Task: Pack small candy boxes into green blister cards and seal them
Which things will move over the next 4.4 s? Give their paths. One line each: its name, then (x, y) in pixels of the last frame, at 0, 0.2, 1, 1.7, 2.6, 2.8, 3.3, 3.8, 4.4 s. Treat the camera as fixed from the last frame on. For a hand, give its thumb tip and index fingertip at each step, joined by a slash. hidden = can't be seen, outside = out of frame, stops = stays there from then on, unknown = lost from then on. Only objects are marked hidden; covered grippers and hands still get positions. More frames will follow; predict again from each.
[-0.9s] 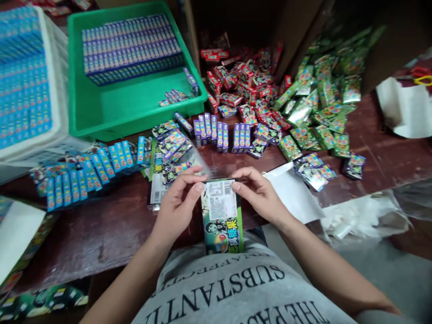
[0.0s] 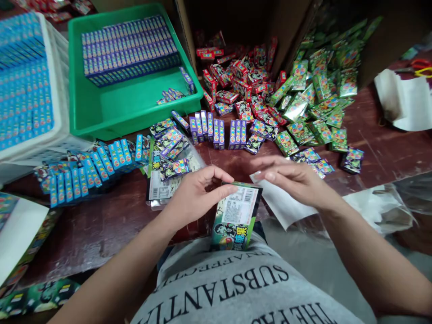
green blister card pack: (236, 216) (247, 222) (235, 205) (234, 206) (235, 205) (232, 209) (222, 218) (219, 221) (220, 229)
white sticker sheet: (285, 202) (290, 199) (277, 202) (276, 180) (282, 176) (278, 181) (272, 190) (270, 193) (273, 195)
left hand: (236, 190)/(233, 186) (255, 192)/(256, 189) (244, 167)/(245, 158) (270, 156)/(270, 159) (251, 161)/(252, 160) (236, 169)/(242, 162) (220, 180)/(227, 177) (214, 178)/(213, 181) (219, 198)/(224, 196)
right hand: (263, 177)/(252, 176) (260, 176)/(249, 170) (265, 173)/(263, 167) (282, 160)/(284, 158) (293, 147)/(308, 111) (276, 157)/(282, 120) (246, 171)/(245, 136) (246, 178)/(242, 142) (242, 185)/(239, 147)

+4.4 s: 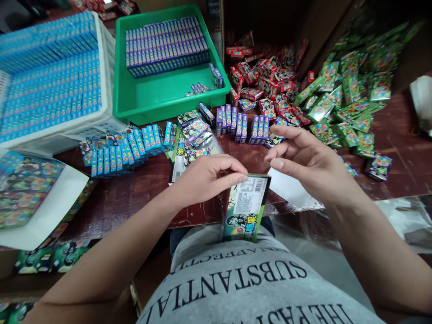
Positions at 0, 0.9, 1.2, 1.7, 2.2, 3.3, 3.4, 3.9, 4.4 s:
green blister card pack: (244, 207) (206, 210) (176, 187) (168, 214) (190, 214) (189, 229) (188, 229) (186, 225) (186, 221)
white sticker sheet: (292, 189) (288, 178) stops
left hand: (246, 179)/(249, 179) (197, 189)/(203, 164) (146, 213)/(142, 193) (169, 212)/(157, 212) (188, 205)/(173, 176) (179, 184)/(178, 188) (179, 185)/(178, 188) (180, 185)/(181, 188) (180, 195)/(181, 191)
right hand: (273, 165)/(272, 132) (246, 174)/(253, 133) (229, 162)/(228, 158) (184, 183)/(188, 140) (207, 181)/(217, 148) (192, 185)/(196, 143) (192, 190)/(195, 146) (189, 188)/(195, 145) (205, 185)/(200, 145)

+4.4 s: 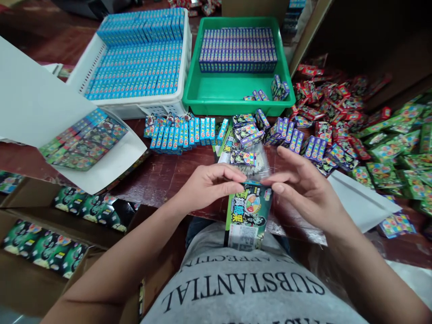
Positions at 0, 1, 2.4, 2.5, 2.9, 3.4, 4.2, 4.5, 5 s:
green blister card pack: (248, 214) (200, 216) hidden hidden hidden hidden hidden hidden hidden
green blister card pack: hidden hidden (235, 157) (233, 155) (213, 180) (226, 196) (219, 188) (218, 209) (195, 221)
left hand: (244, 187)/(245, 184) (194, 212)/(223, 191) (231, 159)/(227, 146) (226, 162)/(229, 150) (214, 191)/(234, 172) (236, 212)/(242, 182) (206, 175)/(199, 162) (207, 189)/(195, 164) (180, 188)/(182, 178)
right hand: (275, 187)/(280, 148) (203, 189)/(191, 181) (243, 167)/(246, 149) (246, 165)/(250, 149) (233, 161)/(229, 141) (251, 186)/(249, 190) (236, 185)/(246, 161) (225, 188)/(228, 164) (204, 191)/(192, 180)

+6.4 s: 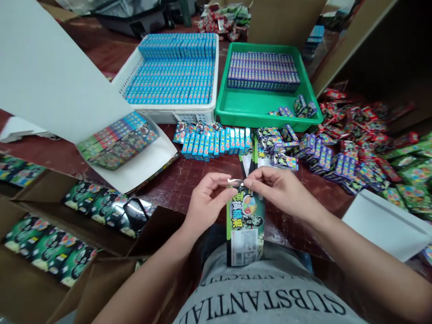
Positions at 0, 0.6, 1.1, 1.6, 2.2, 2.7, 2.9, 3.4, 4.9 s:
green blister card pack: (245, 223) (248, 225) (246, 227) (247, 222) (242, 220) (227, 221) (216, 216) (211, 222) (215, 211)
blue candy box: hidden hidden hidden hidden (246, 139) (251, 183) (251, 183) (251, 183) (257, 210)
purple candy box: hidden hidden hidden hidden hidden hidden (286, 153) (289, 211) (289, 211)
left hand: (235, 190)/(226, 179) (239, 191)/(238, 185) (239, 195)/(238, 195) (239, 190)/(242, 190) (246, 190)/(252, 188) (221, 186)/(223, 189) (214, 181)/(209, 186) (206, 186)/(200, 193) (191, 188)/(189, 195)
right hand: (246, 184)/(248, 188) (252, 190)/(252, 194) (258, 202)/(248, 198) (255, 193)/(251, 195) (248, 150)/(243, 123) (271, 187)/(268, 160) (283, 165)/(282, 156) (284, 184)/(273, 167) (259, 232)/(255, 199)

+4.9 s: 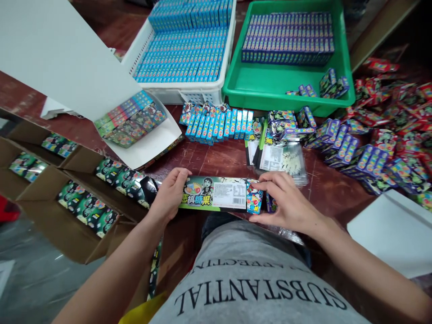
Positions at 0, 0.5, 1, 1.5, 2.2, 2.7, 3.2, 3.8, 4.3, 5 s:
green blister card pack: (213, 193) (214, 191) (216, 197) (231, 199) (240, 201) (266, 185) (271, 185) (309, 173) (328, 183) (334, 175)
blue candy box: (254, 197) (257, 196) (260, 206) hidden hidden hidden hidden hidden hidden hidden
purple candy box: (271, 201) (271, 201) (271, 201) (283, 200) (311, 215) hidden hidden hidden hidden hidden
red candy box: hidden hidden hidden hidden hidden hidden (386, 130) (404, 183) outside outside
left hand: (190, 170)/(189, 176) (192, 166)/(191, 172) (197, 168)/(195, 175) (215, 178)/(211, 183) (226, 176)/(219, 180) (254, 160)/(243, 163) (265, 157)/(252, 160) (300, 145)/(282, 149) (320, 155)/(301, 157) (340, 142)/(311, 145)
right hand: (254, 219)/(253, 186) (259, 220)/(259, 186) (265, 228)/(258, 194) (258, 232)/(265, 178) (297, 235)/(292, 202) (324, 213)/(360, 161) (388, 143)/(383, 113) (398, 210)/(412, 157) outside outside

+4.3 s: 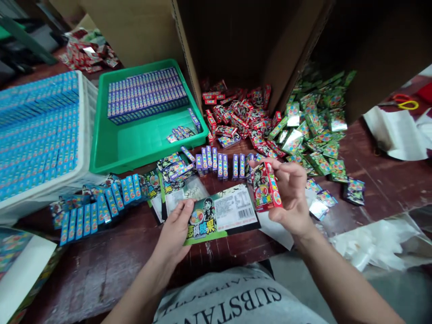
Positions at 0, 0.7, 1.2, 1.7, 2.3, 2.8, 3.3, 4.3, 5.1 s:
green blister card pack: (220, 214) (218, 207) (204, 215) (192, 224) (190, 238) (186, 231) (198, 261) (215, 264) (224, 252)
red candy box: (265, 186) (264, 197) hidden hidden hidden hidden hidden hidden hidden
green candy box: hidden (307, 164) (294, 168) (286, 178) (224, 227) (206, 212) hidden hidden hidden
left hand: (197, 201)/(195, 201) (199, 187)/(193, 191) (184, 201)/(178, 200) (171, 214)/(168, 214) (164, 231)/(163, 231) (149, 238)/(151, 242) (175, 254)/(175, 248) (202, 228)/(200, 214) (219, 219)/(217, 219)
right hand: (280, 213)/(282, 162) (263, 235)/(256, 183) (303, 163)/(300, 157) (291, 180)/(283, 174) (247, 229)/(227, 227) (229, 231)/(216, 209) (211, 236)/(204, 205) (234, 227)/(228, 217) (263, 210)/(259, 195)

